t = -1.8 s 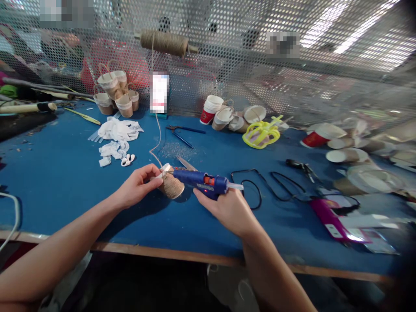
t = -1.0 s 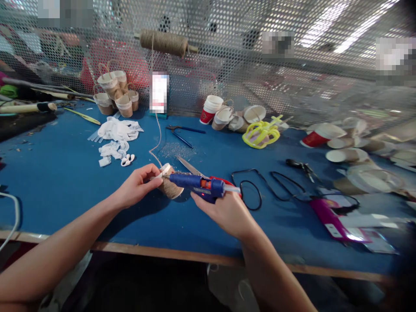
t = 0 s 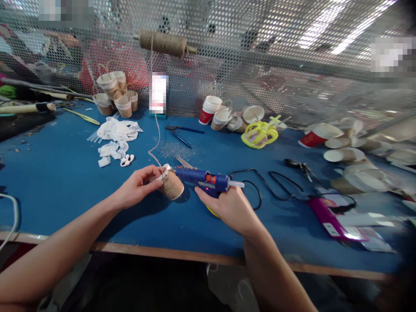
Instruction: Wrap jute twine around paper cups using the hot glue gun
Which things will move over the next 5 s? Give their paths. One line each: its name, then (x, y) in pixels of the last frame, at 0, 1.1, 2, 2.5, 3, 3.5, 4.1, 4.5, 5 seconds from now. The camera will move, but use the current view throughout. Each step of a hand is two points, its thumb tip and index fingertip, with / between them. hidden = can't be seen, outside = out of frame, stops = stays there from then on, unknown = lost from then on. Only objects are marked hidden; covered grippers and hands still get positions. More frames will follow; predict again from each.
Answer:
right hand: (197, 187)/(197, 189) (198, 191)/(198, 193) (198, 189)/(198, 190) (199, 188)/(200, 191) (199, 186)/(204, 191) (199, 184)/(210, 191) (198, 192)/(205, 199) (200, 189)/(205, 195) (197, 182)/(203, 186)

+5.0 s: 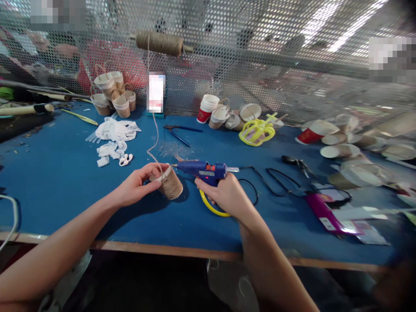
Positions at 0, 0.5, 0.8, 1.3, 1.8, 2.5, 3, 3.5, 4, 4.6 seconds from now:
twine-wrapped paper cup: (170, 183) (170, 184) (169, 186) (171, 192) (171, 195) (173, 201) (172, 209) (170, 213) (173, 204) (171, 198)
blue hot glue gun: (206, 171) (209, 152) (205, 152) (205, 159) stops
jute twine strand: (153, 147) (153, 147) (153, 147) (154, 148) (177, 140) (177, 146) (176, 146) (177, 147) (178, 144) (172, 149)
left hand: (161, 179)/(157, 184) (161, 181)/(155, 184) (162, 182)/(156, 185) (163, 187)/(158, 189) (163, 187)/(157, 188) (162, 194)/(157, 195) (156, 198)/(152, 198) (155, 197)/(154, 197) (157, 177)/(157, 178) (159, 176)/(152, 177)
right hand: (195, 180)/(202, 184) (204, 159)/(207, 163) (203, 155)/(208, 163) (159, 162)/(160, 170) (180, 166)/(183, 171) (180, 174)/(185, 180) (180, 181)/(187, 184) (185, 189)/(192, 189) (182, 185)/(192, 186) (177, 184)/(182, 187)

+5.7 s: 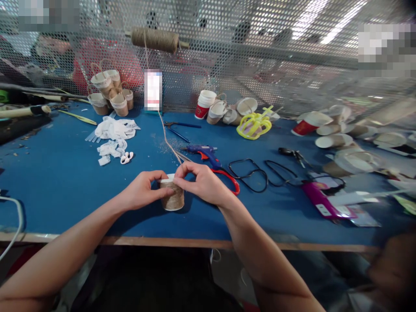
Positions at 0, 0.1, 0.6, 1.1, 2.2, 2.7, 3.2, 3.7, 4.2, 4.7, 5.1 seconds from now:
twine-wrapped paper cup: (172, 193) (172, 192) (172, 192) (172, 192) (172, 174) stops
blue hot glue gun: (206, 153) (206, 153) (206, 153) (206, 153) (215, 143) (210, 165) (205, 172) stops
jute twine strand: (169, 146) (170, 145) (171, 145) (164, 148) (154, 142) stops
left hand: (173, 189)/(168, 190) (173, 188)/(166, 190) (172, 186)/(169, 189) (167, 188)/(166, 194) (164, 174)/(162, 179) stops
right hand: (176, 179)/(180, 181) (177, 178)/(181, 179) (177, 178)/(182, 181) (173, 183)/(176, 185) (203, 155)/(206, 159) (195, 176)/(198, 177) (194, 182)/(198, 186) (195, 182)/(199, 186) (196, 182)/(205, 189) (195, 182)/(199, 185) (196, 182)/(199, 186)

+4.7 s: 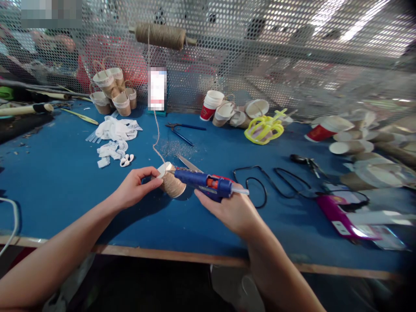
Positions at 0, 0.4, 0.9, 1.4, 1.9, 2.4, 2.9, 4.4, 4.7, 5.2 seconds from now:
blue hot glue gun: (209, 184) (209, 184) (210, 183) (211, 184) (212, 183) (213, 181) (210, 184) (211, 178) (210, 172) (216, 154)
right hand: (197, 191)/(201, 194) (197, 190)/(201, 195) (199, 191)/(206, 199) (199, 191)/(206, 197) (199, 190)/(207, 198) (200, 190)/(207, 198) (198, 193)/(204, 198) (200, 184)/(206, 190) (198, 179)/(203, 182) (210, 157)/(215, 164)

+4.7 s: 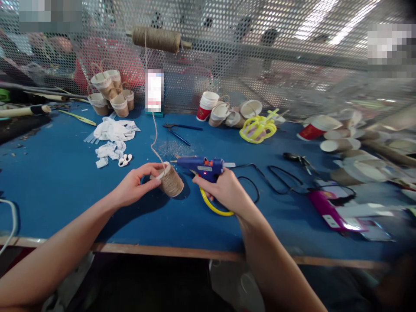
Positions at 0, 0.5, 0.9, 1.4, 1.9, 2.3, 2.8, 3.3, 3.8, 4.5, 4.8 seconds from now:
twine-wrapped paper cup: (170, 180) (169, 181) (172, 186) (172, 192) (174, 197) (174, 200) (174, 207) (171, 202) (168, 196) (169, 197) (171, 192)
blue hot glue gun: (205, 167) (211, 152) (207, 159) stops
jute twine strand: (153, 145) (153, 145) (153, 145) (178, 137) (181, 136) (181, 139) (180, 139) (172, 144) (173, 142) (170, 144) (155, 143)
left hand: (161, 179)/(160, 183) (160, 179)/(157, 184) (162, 184)/(160, 188) (162, 185)/(160, 190) (162, 189)/(159, 195) (161, 191)/(158, 196) (157, 192)/(159, 195) (168, 196)/(166, 196) (167, 191)/(161, 193) (166, 190)/(165, 194) (165, 188)/(160, 192)
right hand: (195, 177)/(200, 179) (206, 156)/(212, 163) (196, 152)/(198, 157) (180, 163)/(181, 164) (183, 169)/(185, 171) (181, 173)/(185, 177) (184, 179)/(190, 179) (173, 185)/(177, 185) (175, 182)/(180, 185) (173, 186)/(179, 189) (187, 169)/(188, 166)

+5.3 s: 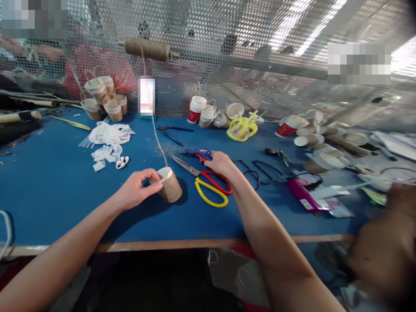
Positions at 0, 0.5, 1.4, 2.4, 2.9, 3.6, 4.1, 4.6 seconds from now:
twine-wrapped paper cup: (169, 185) (167, 180) stops
blue hot glue gun: (200, 154) (202, 154) (198, 173) (199, 173) (200, 171) (196, 175) (200, 172) (201, 172)
left hand: (162, 183)/(157, 189) (159, 177)/(155, 180) stops
right hand: (205, 164)/(208, 161) (192, 166)/(192, 168) (191, 181)/(191, 183) (192, 182)/(196, 189) (192, 181)/(196, 188) (189, 184)/(191, 188) (193, 182)/(193, 187) (191, 182)/(202, 189)

